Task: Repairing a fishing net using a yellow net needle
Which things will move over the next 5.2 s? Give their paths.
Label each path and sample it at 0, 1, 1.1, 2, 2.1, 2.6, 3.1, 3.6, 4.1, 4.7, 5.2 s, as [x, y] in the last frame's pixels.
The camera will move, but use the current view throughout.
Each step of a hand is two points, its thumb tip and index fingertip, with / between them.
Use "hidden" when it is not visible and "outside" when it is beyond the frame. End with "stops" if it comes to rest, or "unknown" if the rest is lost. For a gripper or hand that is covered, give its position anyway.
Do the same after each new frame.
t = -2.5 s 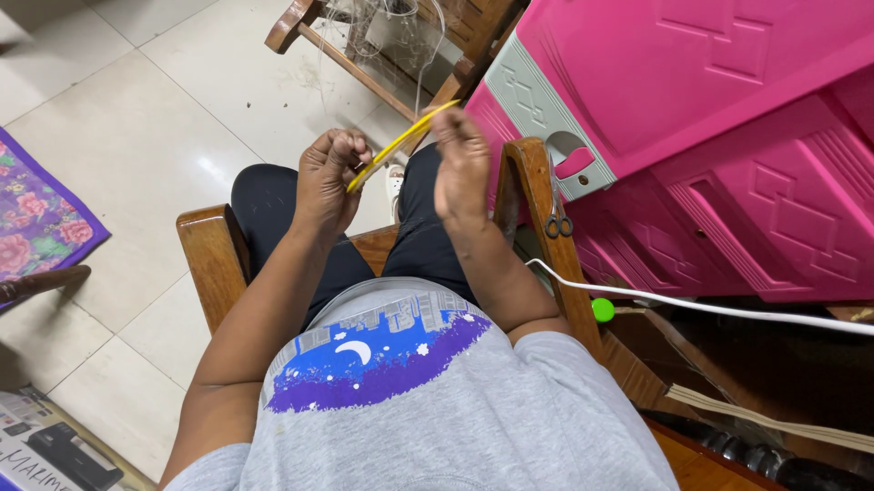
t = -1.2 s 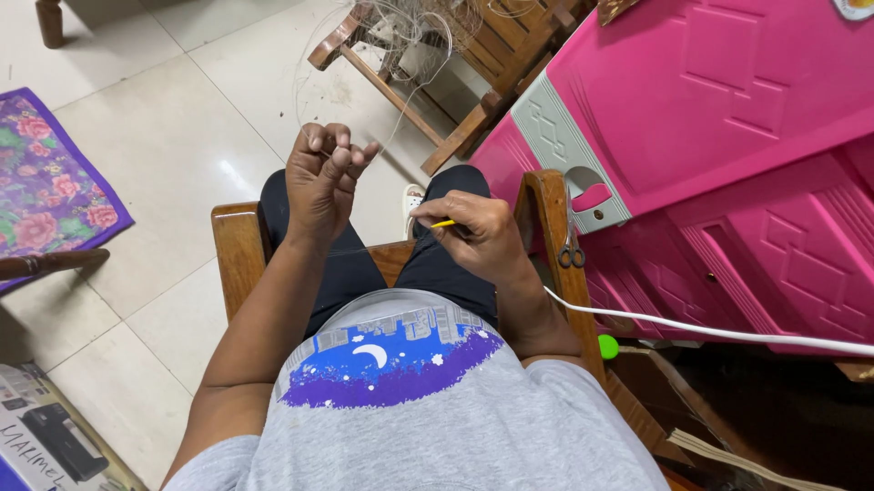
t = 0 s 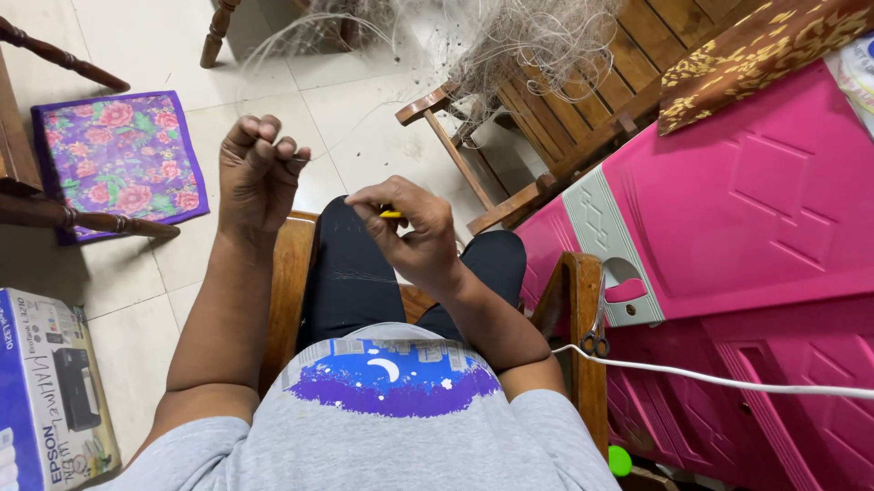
yellow net needle: [391, 214] [385, 160] [384, 166] [486, 238] [456, 209] [390, 267] [382, 233] [368, 192] [373, 191] [350, 209] [399, 202]
clear nylon fishing net line: [292, 153] [359, 188] [361, 188] [342, 176] [340, 175] [355, 194] [352, 198] [348, 195] [350, 194] [358, 193] [358, 190]
left hand: [265, 143]/[256, 131] [348, 177]/[341, 174] [352, 179]/[346, 175] [329, 165]/[322, 162] [327, 162]/[318, 159] [350, 185]/[342, 183] [348, 193]/[328, 188] [347, 190]/[329, 188] [349, 189]/[334, 186] [357, 189]/[346, 192] [366, 180]/[350, 184]
right hand: [355, 207]/[346, 201] [389, 168]/[387, 155] [389, 169]/[387, 157] [486, 249]/[483, 230] [450, 221]/[448, 206] [372, 255]/[352, 241] [391, 240]/[370, 196] [376, 191]/[364, 183] [382, 188]/[374, 184] [359, 206]/[352, 200] [393, 211]/[387, 200]

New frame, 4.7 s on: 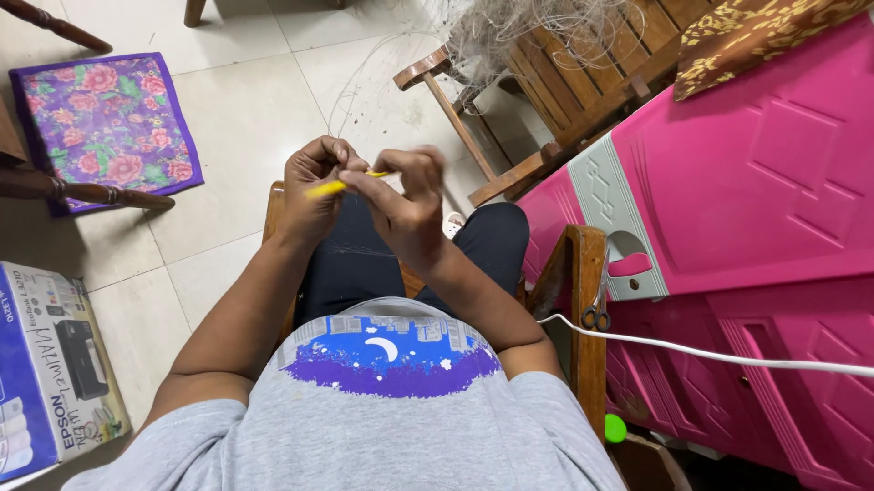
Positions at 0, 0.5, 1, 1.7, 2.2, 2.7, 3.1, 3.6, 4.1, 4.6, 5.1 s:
yellow net needle: [341, 183] [395, 175] [414, 209] [416, 232] [448, 240] [455, 231] [443, 246] [454, 217] [437, 125] [606, 105] [478, 121]
clear nylon fishing net line: [352, 164] [352, 161] [367, 164] [346, 159] [332, 148] [328, 142] [347, 146] [363, 138] [373, 131] [390, 122] [413, 126]
left hand: [351, 160]/[339, 162] [360, 150]/[344, 153] [370, 154]/[354, 160] [330, 142]/[325, 139] [317, 137]/[315, 132] [305, 132]/[301, 128] [351, 160]/[315, 147] [367, 141]/[359, 142] [372, 121]/[365, 127] [388, 113]/[384, 118] [414, 120]/[410, 123]
right hand: [351, 178]/[343, 172] [388, 184]/[382, 172] [364, 191]/[358, 186] [379, 203]/[376, 202] [411, 207]/[409, 206] [426, 202]/[421, 199] [403, 224]/[400, 221] [427, 214]/[434, 156] [443, 115]/[419, 108] [608, 106]/[617, 101] [480, 114]/[467, 115]

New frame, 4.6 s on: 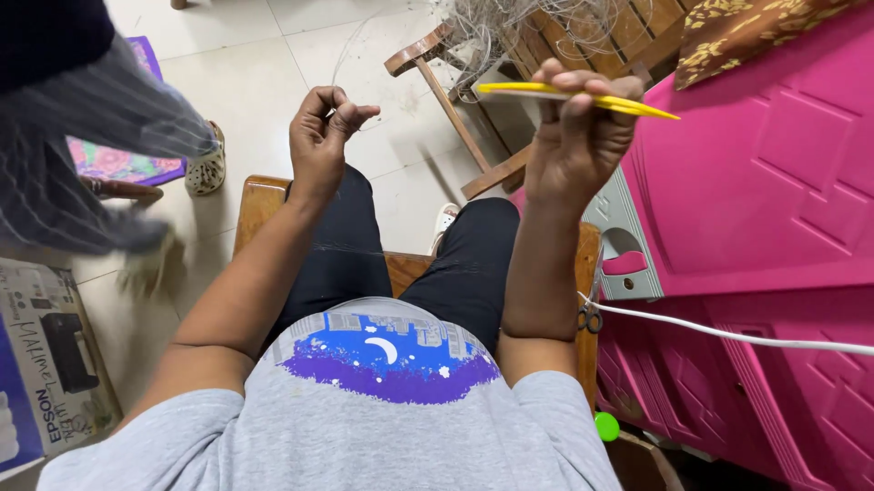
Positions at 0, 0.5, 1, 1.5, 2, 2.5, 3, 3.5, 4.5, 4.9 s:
yellow net needle: [579, 98] [446, 114] [414, 130] [381, 157] [426, 186] [469, 256] [396, 278] [408, 145] [396, 153] [373, 153]
clear nylon fishing net line: [355, 115] [379, 119] [384, 124] [398, 128] [375, 117] [362, 111] [392, 170] [375, 157] [374, 158] [370, 163]
left hand: [352, 105]/[348, 109] [380, 113]/[376, 115] [382, 120]/[382, 124] [401, 124]/[402, 127] [373, 108]/[370, 108] [353, 104]/[352, 99] [398, 172]/[379, 161] [369, 151]/[360, 142] [371, 151]/[364, 141] [384, 154]/[377, 148]
right hand: [581, 100]/[591, 94] [449, 106]/[434, 107] [435, 123]/[427, 114] [390, 155]/[383, 147] [410, 198]/[416, 173] [439, 242]/[421, 236] [382, 255]/[359, 238] [410, 152]/[403, 138] [391, 153]/[400, 142] [378, 160]/[378, 140]

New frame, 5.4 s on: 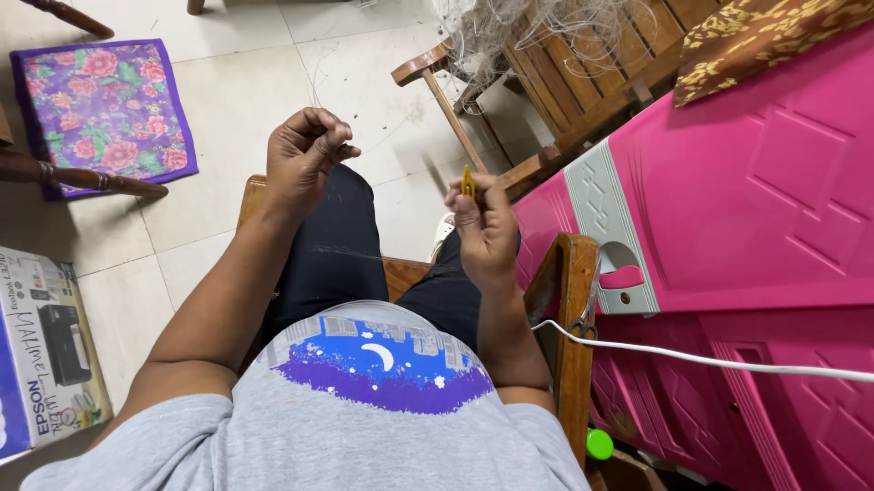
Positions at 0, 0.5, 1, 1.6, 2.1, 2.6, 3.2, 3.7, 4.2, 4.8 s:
yellow net needle: [468, 185] [471, 191] [440, 181] [414, 157] [415, 155] [411, 151] [417, 157] [460, 194] [476, 228] [456, 238]
clear nylon fishing net line: [347, 134] [341, 137] [344, 138] [352, 132] [350, 129] [346, 132] [344, 133] [358, 163] [397, 211] [403, 207]
left hand: [342, 130]/[333, 127] [336, 126]/[325, 125] [330, 116]/[325, 115] [333, 113]/[332, 110] [336, 115]/[332, 110] [333, 119]/[331, 115] [326, 119]/[325, 114] [339, 142]/[323, 144] [376, 198]/[377, 170] [381, 167]/[386, 170]
right hand: [462, 196]/[453, 186] [450, 175]/[441, 169] [396, 171]/[389, 162] [372, 136]/[368, 127] [375, 134]/[375, 125] [356, 131]/[359, 118] [366, 136]/[368, 126] [432, 173]/[437, 164] [458, 208]/[460, 199] [437, 218]/[438, 213]

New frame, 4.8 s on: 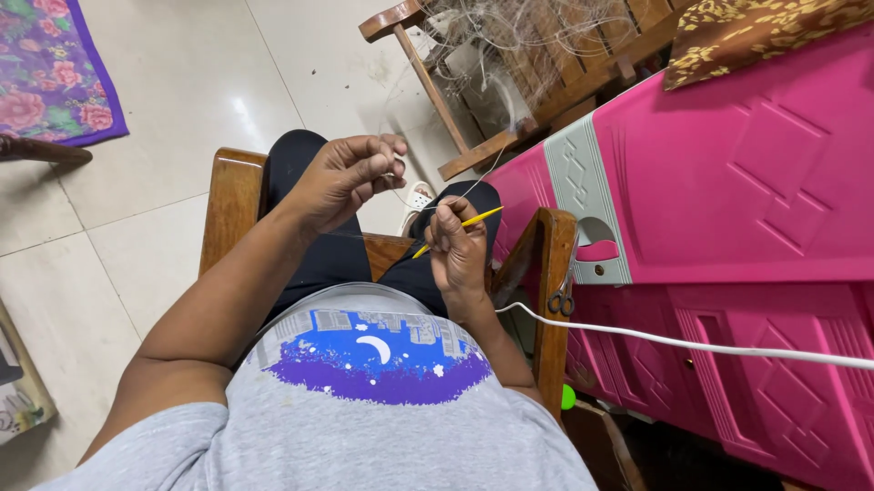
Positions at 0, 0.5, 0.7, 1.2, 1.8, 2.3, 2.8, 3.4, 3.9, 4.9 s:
yellow net needle: [459, 229] [466, 229] [468, 230] [490, 230] [458, 220] [426, 237] [418, 238] [418, 200] [467, 194] [402, 163]
clear nylon fishing net line: [407, 199] [409, 202] [407, 203] [427, 208] [373, 156] [359, 166] [361, 167] [389, 178] [365, 166] [373, 180]
left hand: [388, 159]/[393, 162] [372, 171]/[376, 168] [369, 178]/[372, 173] [395, 193]/[399, 185] [369, 147]/[372, 144] [356, 152]/[358, 153] [373, 167]/[357, 152] [381, 172]/[366, 156] [374, 166]/[347, 156] [383, 187]/[359, 178]
right hand: [439, 209]/[440, 203] [443, 208]/[444, 202] [443, 210]/[445, 203] [466, 209]/[468, 205] [431, 204]/[440, 193] [390, 224]/[388, 215] [383, 227]/[381, 220] [431, 183]/[423, 158] [469, 188]/[463, 177] [402, 171]/[405, 157]

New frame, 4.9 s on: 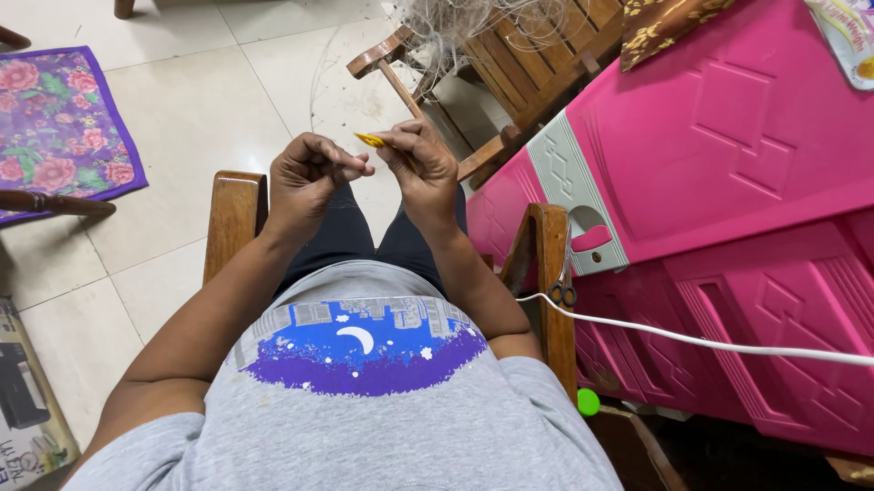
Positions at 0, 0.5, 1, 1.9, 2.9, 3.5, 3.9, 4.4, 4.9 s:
yellow net needle: [373, 140] [406, 200] [489, 249] [428, 207] [461, 212] [380, 147] [375, 162] [391, 259] [407, 215]
clear nylon fishing net line: [352, 164] [358, 174] [340, 154] [354, 174] [347, 154] [354, 161] [355, 166] [344, 147] [348, 158]
left hand: [363, 170]/[339, 163] [375, 178]/[354, 174] [349, 157]/[331, 154] [350, 177]/[332, 165] [354, 151]/[334, 149] [354, 159]/[337, 154] [357, 161]/[343, 154] [348, 141]/[326, 142] [346, 153]/[323, 153]
right hand: [374, 148]/[375, 134] [407, 200]/[397, 197] [502, 256]/[494, 247] [407, 207]/[389, 190] [471, 223]/[463, 208] [384, 151]/[377, 142] [383, 157]/[378, 153] [390, 269]/[380, 262] [373, 178]/[369, 167]

